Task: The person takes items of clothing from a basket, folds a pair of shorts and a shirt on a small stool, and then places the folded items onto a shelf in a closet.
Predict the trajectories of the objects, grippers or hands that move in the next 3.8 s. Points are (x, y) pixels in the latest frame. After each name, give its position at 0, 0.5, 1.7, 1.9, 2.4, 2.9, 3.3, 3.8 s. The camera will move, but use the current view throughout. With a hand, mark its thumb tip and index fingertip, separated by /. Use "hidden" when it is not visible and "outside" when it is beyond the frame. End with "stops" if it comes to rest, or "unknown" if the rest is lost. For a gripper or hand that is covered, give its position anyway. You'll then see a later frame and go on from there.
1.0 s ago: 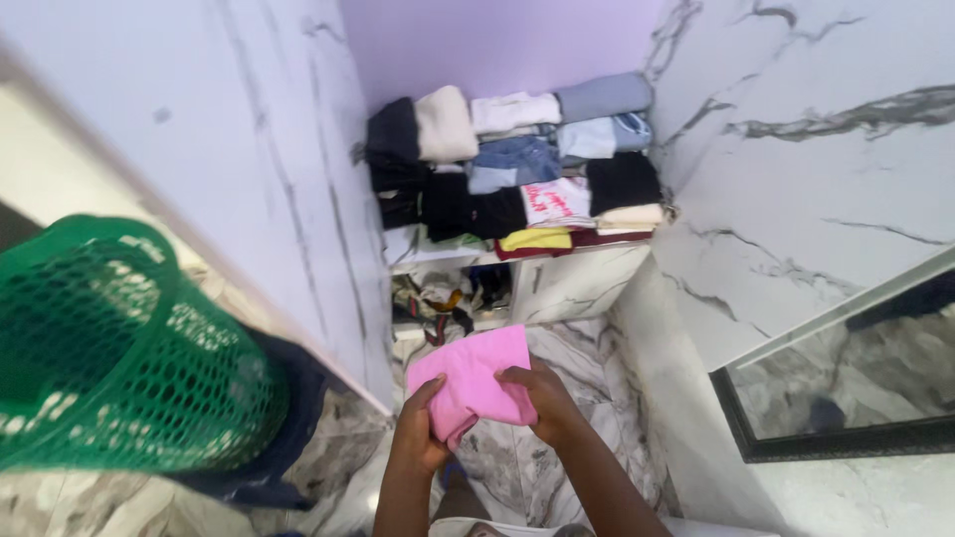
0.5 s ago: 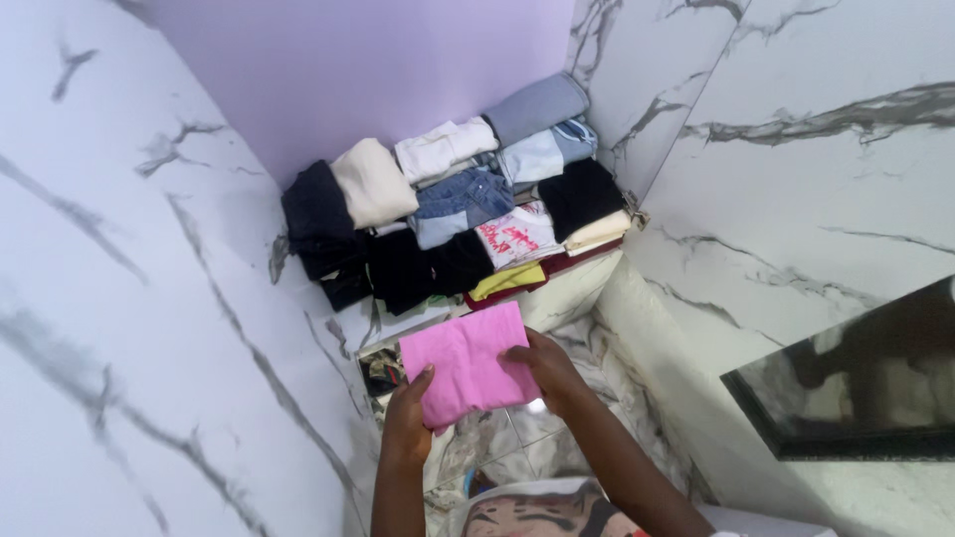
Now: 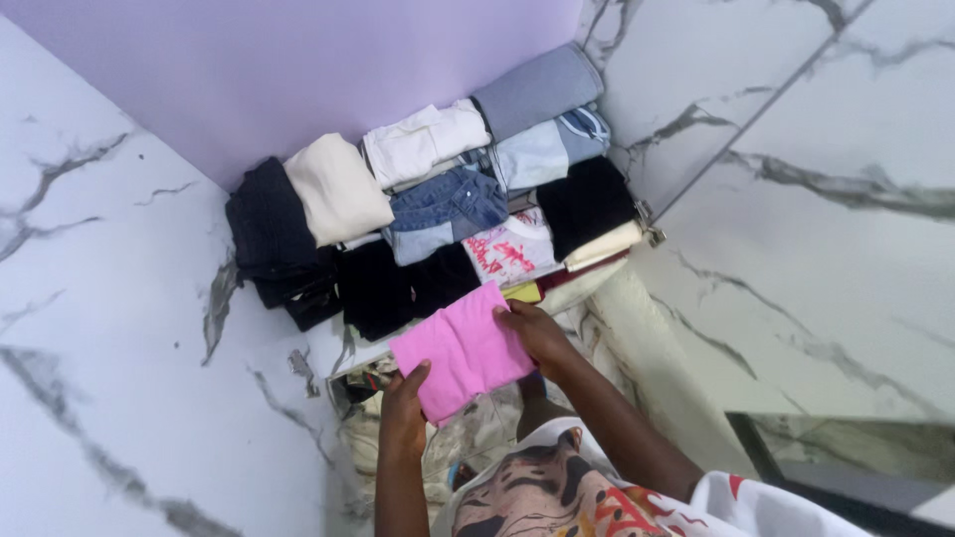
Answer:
folded pink garment: (463, 352) (514, 247) stops
left hand: (425, 367)/(424, 354) (486, 241)/(480, 243) (521, 258)/(512, 241) (519, 252)/(517, 228) (523, 245)/(490, 221) (519, 244)/(487, 214) (486, 297)/(465, 263) (414, 500)/(370, 479)
right hand: (497, 312)/(494, 313) (546, 219)/(543, 222) (476, 199)/(488, 186) (479, 194)/(486, 188) (485, 197)/(492, 175) (503, 234)/(511, 196) (482, 292)/(470, 250) (396, 499)/(362, 476)

